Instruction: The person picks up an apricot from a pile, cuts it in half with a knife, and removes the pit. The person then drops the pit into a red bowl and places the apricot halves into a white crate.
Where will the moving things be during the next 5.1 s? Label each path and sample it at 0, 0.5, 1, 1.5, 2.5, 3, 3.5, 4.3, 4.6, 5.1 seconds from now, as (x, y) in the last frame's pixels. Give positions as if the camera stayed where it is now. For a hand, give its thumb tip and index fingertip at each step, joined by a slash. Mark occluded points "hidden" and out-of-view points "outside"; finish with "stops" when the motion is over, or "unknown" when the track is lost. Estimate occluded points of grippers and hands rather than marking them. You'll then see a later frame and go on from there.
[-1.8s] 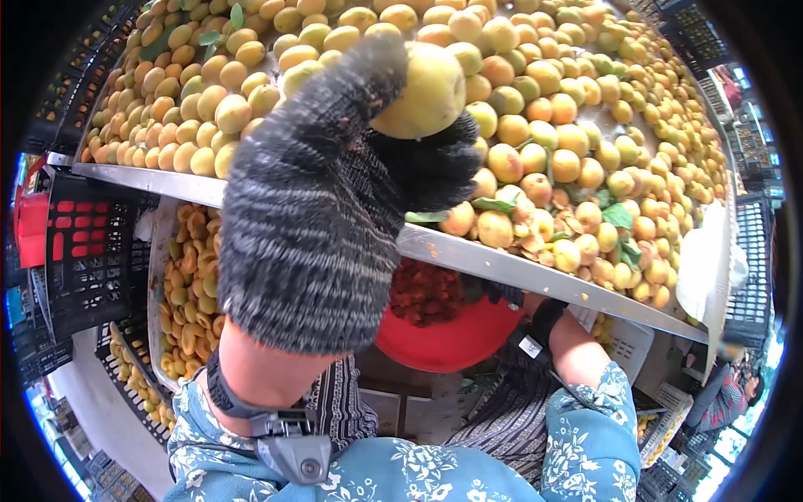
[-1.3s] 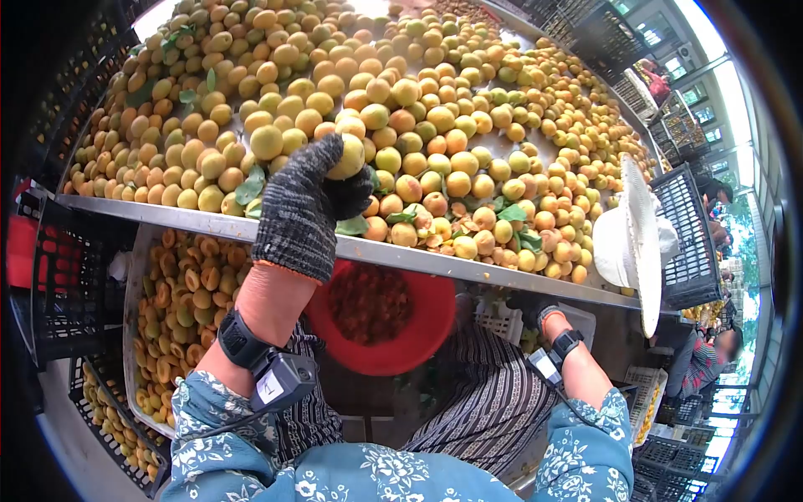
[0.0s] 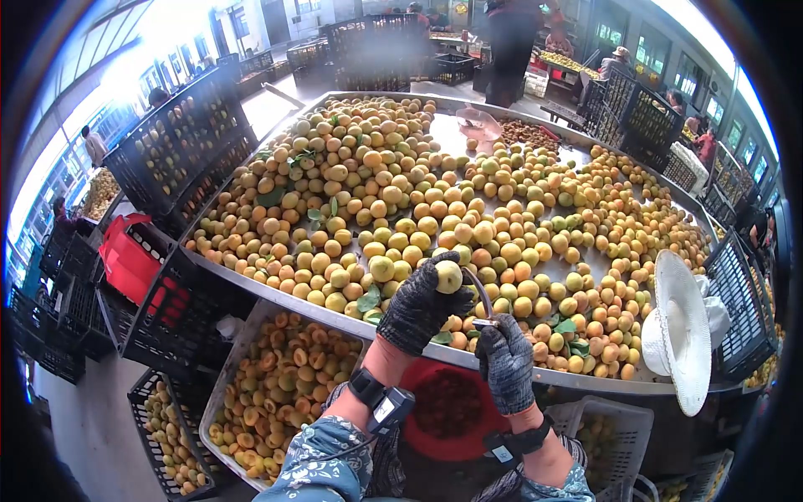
yellow-green apricot: (448, 276) (457, 282) (465, 287) (482, 299) (486, 305) (488, 305) (473, 302) (479, 307) (475, 304) (475, 302)
left hand: (467, 292)/(460, 263) (438, 270)/(459, 270) (448, 271)/(473, 270) (478, 291)/(487, 287) (480, 289)/(490, 286) (486, 307)/(489, 301) (468, 288)/(476, 287) (476, 290)/(482, 291) (475, 296)/(474, 292) (489, 305)/(483, 298)

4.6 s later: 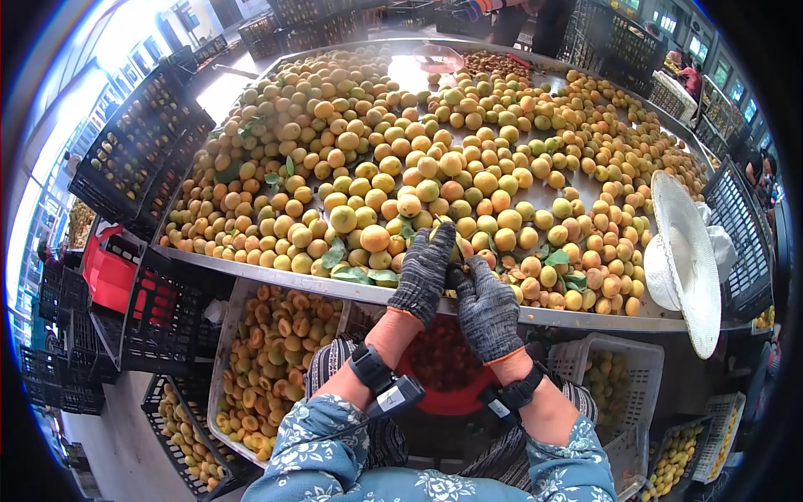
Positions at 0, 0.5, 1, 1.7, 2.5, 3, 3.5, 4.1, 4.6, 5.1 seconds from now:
yellow-green apricot: (447, 242) (441, 239) (442, 242) (429, 247) (408, 230) (470, 273) (477, 268) (476, 262) (498, 290) (496, 294)
curved knife with red handle: (463, 262) (462, 264) (457, 265) (436, 259) (491, 259) (504, 244) (550, 238) (574, 227) (607, 236) (581, 248)
left hand: (444, 232)/(444, 228) (458, 240)/(451, 233) (456, 253)/(450, 228) (430, 230)/(430, 227) (399, 210)/(420, 210) (470, 251)/(487, 257) (455, 262)/(471, 246) (479, 277)/(482, 251) (515, 324)/(508, 273) (524, 322)/(515, 275)
right hand: (461, 275)/(464, 261) (457, 277)/(462, 260) (450, 278)/(452, 261) (443, 283)/(445, 258) (477, 271)/(479, 265) (471, 282)/(470, 250) (525, 269)/(510, 238) (538, 236)/(533, 220) (573, 233)/(561, 223) (528, 250)/(532, 240)

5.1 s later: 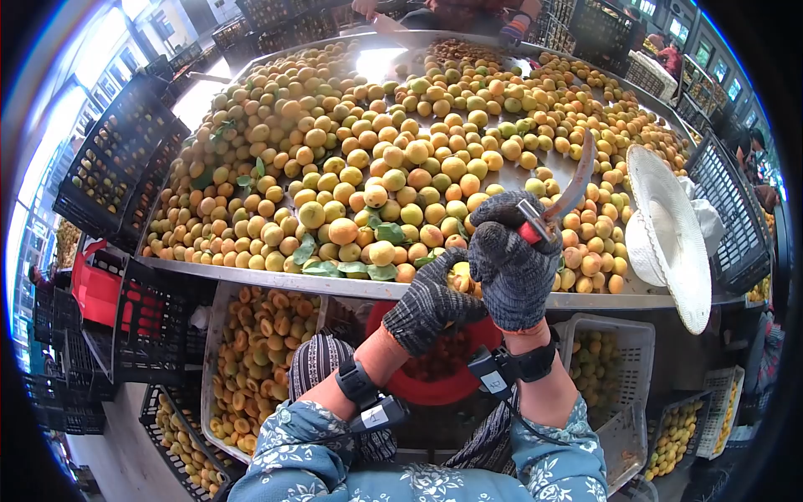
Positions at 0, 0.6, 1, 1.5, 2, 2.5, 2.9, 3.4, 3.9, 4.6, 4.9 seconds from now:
yellow-green apricot: (462, 277) (450, 281) (453, 283) (448, 273) (431, 259) (435, 263) (329, 271) (278, 323) hidden hidden hidden
curved knife with red handle: (540, 221) (513, 208) (516, 208) (527, 206) (455, 233) (475, 227) (468, 268) (482, 235) stops
left hand: (493, 305)/(481, 257) (482, 302)/(471, 269) (467, 301)/(461, 268) (465, 287)/(453, 262) (435, 262)/(427, 241) (447, 282)/(437, 245) (351, 300)/(341, 261) (291, 329)/(292, 319) (398, 342)/(391, 329) (283, 289)/(277, 280) (352, 248)/(342, 214)
right hand: (480, 226)/(486, 217) (466, 215)/(469, 213) (487, 208)/(485, 218) (496, 208)/(491, 216) (426, 260)/(434, 242) (451, 255)/(450, 245) (454, 293)/(452, 286) (456, 253)/(460, 253) stops

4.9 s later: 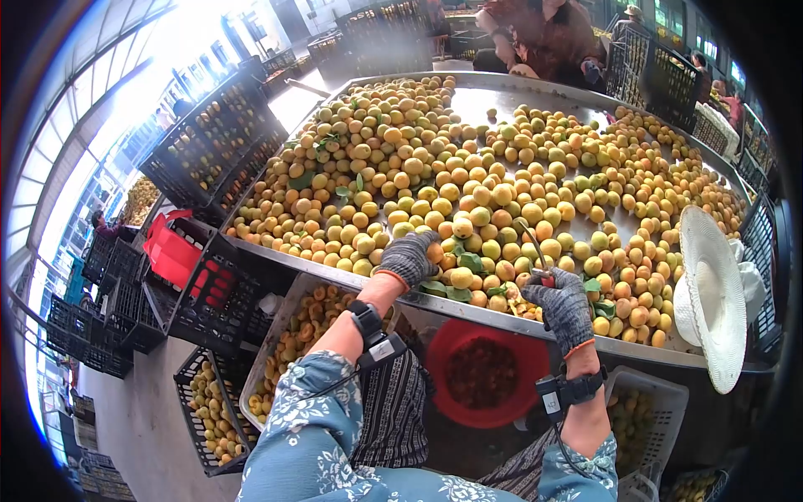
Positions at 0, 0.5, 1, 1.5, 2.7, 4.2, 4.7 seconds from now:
curved knife with red handle: (546, 272) (525, 268) (517, 275) (510, 273) (510, 275) stops
orange apricot: (433, 252) (482, 247) (474, 242) (486, 244) (498, 255) stops
left hand: (437, 268)/(433, 237) (478, 251)/(483, 229) (457, 226)/(486, 232) (462, 229)/(502, 232) (500, 249)/(505, 242) (507, 259)/(506, 254) (503, 258)/(501, 248)
right hand: (527, 288)/(529, 284) (517, 275)/(516, 278) (518, 278)/(509, 286) (507, 279)/(500, 283) (505, 282)/(502, 276) (499, 288)/(494, 285) (499, 291)/(494, 283)

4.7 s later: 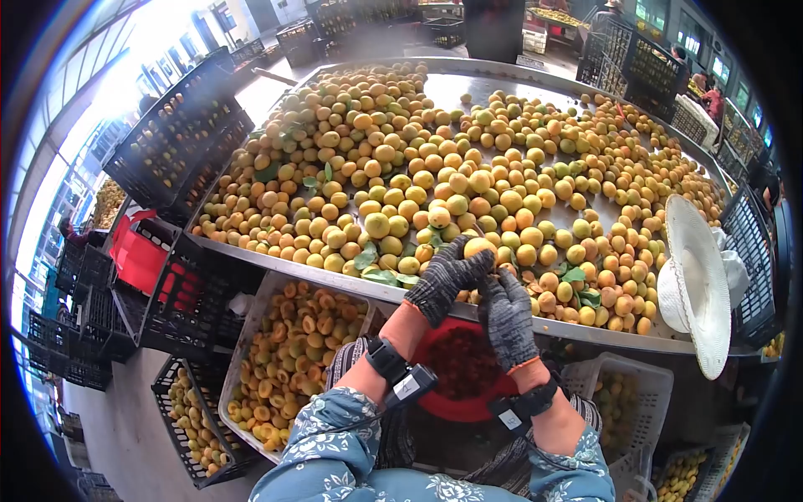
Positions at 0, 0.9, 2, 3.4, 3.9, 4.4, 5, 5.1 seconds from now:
curved knife with red handle: (494, 272) (491, 274) (489, 271) (515, 259) (570, 252) (534, 261) (611, 251) (613, 252)
orange apricot: (479, 252) (475, 254) (479, 257) (490, 285) (508, 277) (501, 268) (526, 305) (528, 307)
left hand: (487, 250)/(484, 239) (489, 246)/(481, 253) (467, 229)/(480, 241) (493, 256)/(502, 270) (497, 283)/(505, 266) (503, 265)/(505, 264) (534, 322)/(540, 290) (535, 330)/(541, 291)
right hand: (483, 285)/(477, 276) (480, 279)/(473, 279) (482, 283)/(488, 270) (500, 282)/(502, 255) (537, 284)/(529, 258) (509, 281)/(512, 252) (581, 250)/(574, 239) (579, 252)/(573, 243)

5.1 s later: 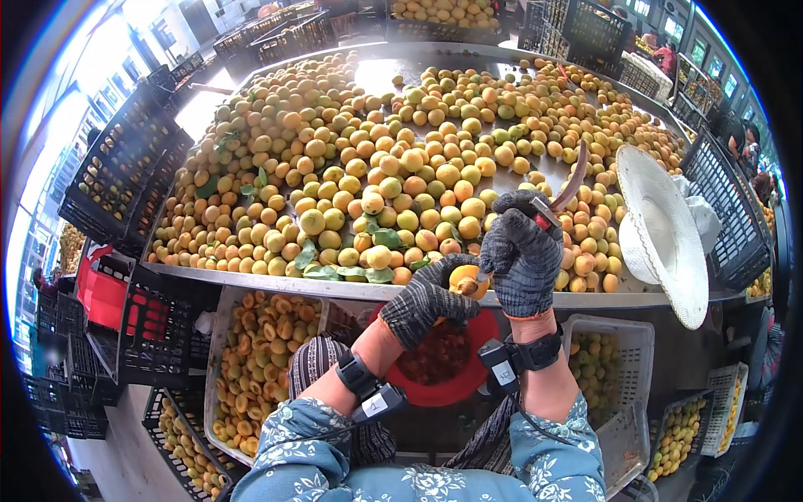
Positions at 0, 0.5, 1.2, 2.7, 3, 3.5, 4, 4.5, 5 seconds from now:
curved knife with red handle: (548, 211) (508, 236) (519, 215) (512, 214) (492, 230) (465, 268) (487, 230) (467, 228) (460, 229)
orange apricot: (468, 282) (464, 285) (454, 287) (414, 260) (361, 291) hidden hidden hidden hidden
yellow-green apricot: (312, 222) (312, 222) (312, 222) (312, 222) (312, 222) (312, 222) (348, 217) (404, 211) (406, 224)
left hand: (478, 306)/(482, 263) (477, 314)/(484, 294) (468, 301)/(465, 281) (425, 292)/(432, 243) (362, 290)/(377, 270) (260, 324)/(260, 316) (328, 227)/(307, 217) (401, 217)/(399, 190) (410, 230)/(409, 204)
right hand: (507, 216)/(501, 208) (461, 242)/(471, 222) (497, 212)/(486, 218) (488, 239)/(486, 231) (470, 265)/(468, 257) (452, 304)/(444, 293) (465, 250)/(463, 245) (458, 241)/(463, 248) (459, 234)/(453, 243)

